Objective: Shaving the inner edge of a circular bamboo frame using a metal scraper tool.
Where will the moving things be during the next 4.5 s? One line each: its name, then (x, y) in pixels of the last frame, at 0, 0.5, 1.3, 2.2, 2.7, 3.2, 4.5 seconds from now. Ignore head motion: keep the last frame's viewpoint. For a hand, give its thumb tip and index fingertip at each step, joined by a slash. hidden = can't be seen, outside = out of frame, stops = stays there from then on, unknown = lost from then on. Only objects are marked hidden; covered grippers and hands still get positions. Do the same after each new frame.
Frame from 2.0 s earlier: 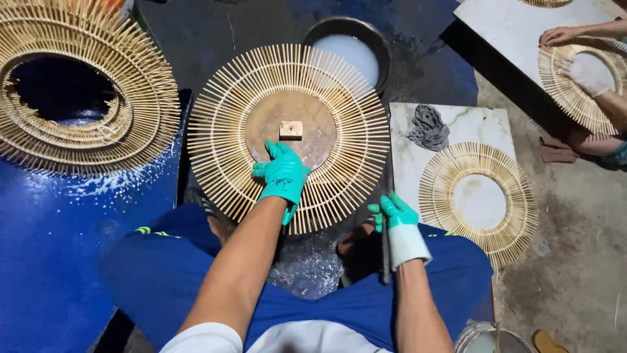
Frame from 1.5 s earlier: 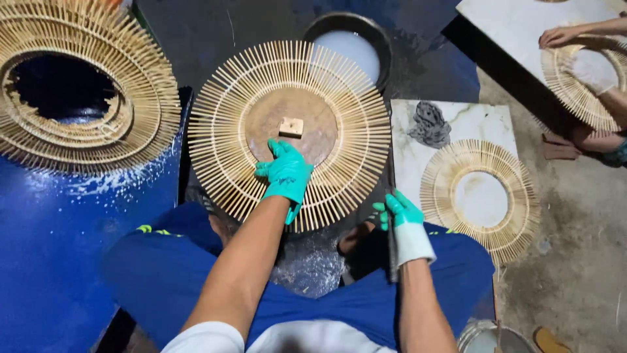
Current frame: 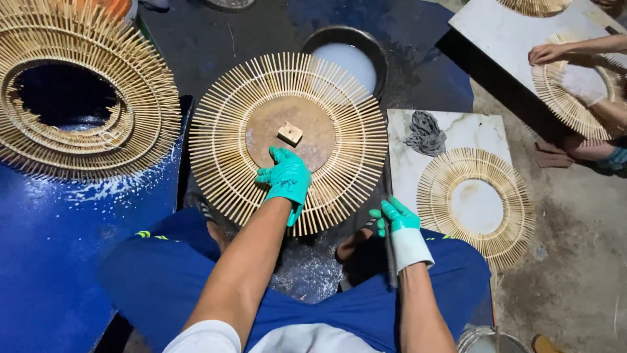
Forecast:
left hand: (311, 172)/(279, 147) (312, 173)/(279, 148) (312, 172)/(280, 149) (310, 173)/(280, 147) (309, 173)/(280, 147) (308, 174)/(281, 146) (300, 167)/(280, 144)

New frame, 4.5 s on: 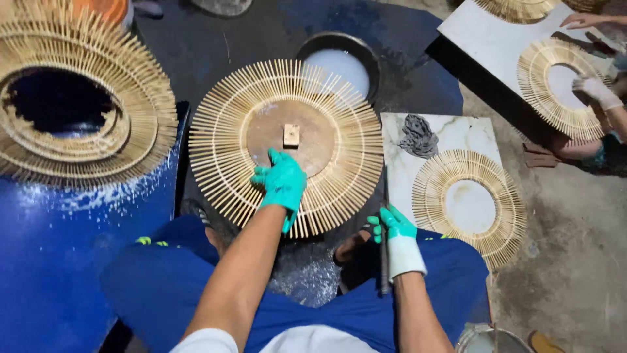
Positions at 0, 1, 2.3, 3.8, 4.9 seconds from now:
circular bamboo spoke frame: (288, 142) (311, 150) (294, 148) (265, 148) (463, 139)
long metal scraper: (384, 230) (387, 234) (382, 228) (331, 123) (429, 132)
left hand: (298, 171)/(278, 149) (299, 186)/(277, 158) (295, 188)/(268, 167) (237, 196)/(236, 187) (337, 160)/(339, 168)
right hand: (382, 211)/(383, 203) (386, 210)/(389, 202) (382, 207)/(381, 201) (311, 132)/(314, 123) (434, 115)/(425, 116)

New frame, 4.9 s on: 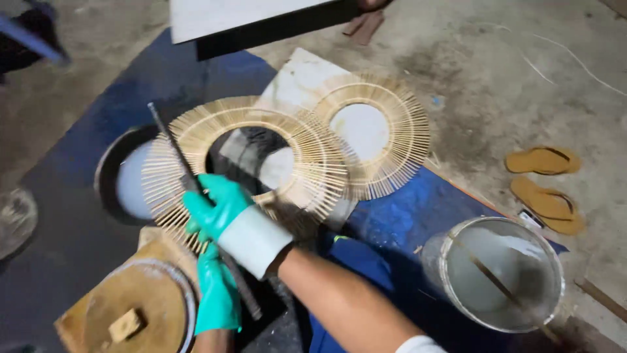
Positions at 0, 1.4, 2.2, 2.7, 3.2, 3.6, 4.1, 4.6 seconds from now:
circular bamboo spoke frame: (249, 163) (371, 160) stops
circular bamboo spoke frame: outside outside outside outside outside (165, 330) (186, 309) (188, 298)
long metal scraper: (203, 208) (204, 287) hidden hidden (243, 214) (296, 230) (293, 222) (289, 220)
left hand: (215, 248)/(226, 250) outside outside outside outside (248, 337)/(233, 334) outside outside
right hand: (183, 197)/(184, 198) (162, 255)/(165, 262) unknown

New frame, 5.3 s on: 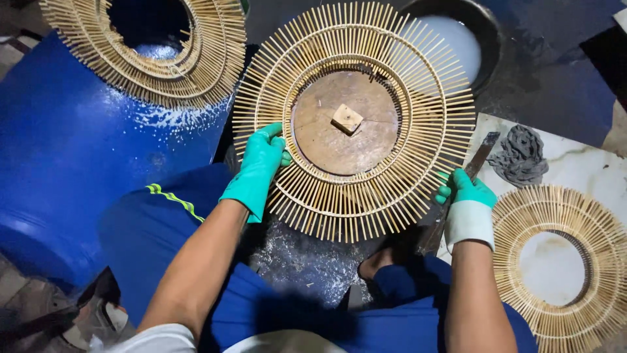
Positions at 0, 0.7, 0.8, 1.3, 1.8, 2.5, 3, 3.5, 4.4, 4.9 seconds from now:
circular bamboo spoke frame: (349, 120) (350, 116) (352, 117) (343, 127) (349, 130) (344, 131) (371, 98) (364, 113) (368, 125) (364, 126)
long metal scraper: (460, 191) (460, 190) (457, 191) (435, 213) (439, 222) (456, 212) (467, 182) (409, 230) (406, 232) (405, 245)
round wooden turntable with center block: (347, 120) (347, 120) (347, 120) (334, 128) (336, 130) (330, 131) (350, 108) (351, 116) (354, 123) (351, 122)
left hand: (282, 140)/(281, 126) (290, 133)/(286, 118) (313, 130)/(303, 99) (379, 131)/(368, 85) (382, 126)/(369, 81) (377, 138)/(379, 99) (369, 163)/(347, 105) (364, 175)/(350, 114) (369, 178)/(351, 123) (356, 164)/(347, 112)
right hand: (457, 171)/(454, 173) (457, 170)/(454, 173) (456, 174)/(453, 175) (439, 190)/(435, 188) (443, 198)/(438, 197) (460, 191)/(448, 197) (471, 174)/(471, 167) (416, 201)/(425, 192) (412, 208)/(410, 199) (414, 218)/(411, 210)

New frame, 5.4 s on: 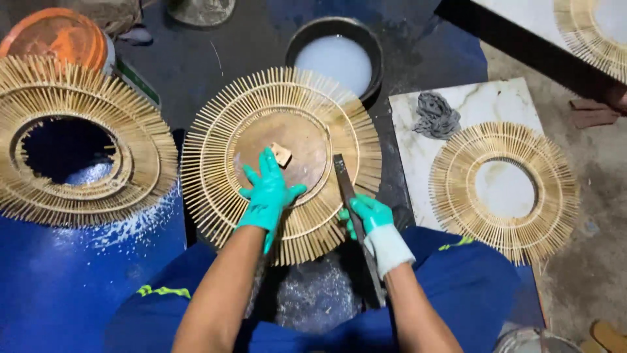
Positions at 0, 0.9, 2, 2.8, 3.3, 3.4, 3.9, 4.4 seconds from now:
long metal scraper: (359, 229) (363, 230) (361, 230) (361, 229) (380, 249) (386, 256) (385, 258) (376, 250)
right hand: (355, 201)/(352, 196) (359, 204)/(354, 199) (358, 202)/(353, 198) (361, 199)/(358, 200) (383, 216)/(379, 211) (386, 220)/(380, 217) (379, 222)/(373, 221) (377, 215)/(373, 208)

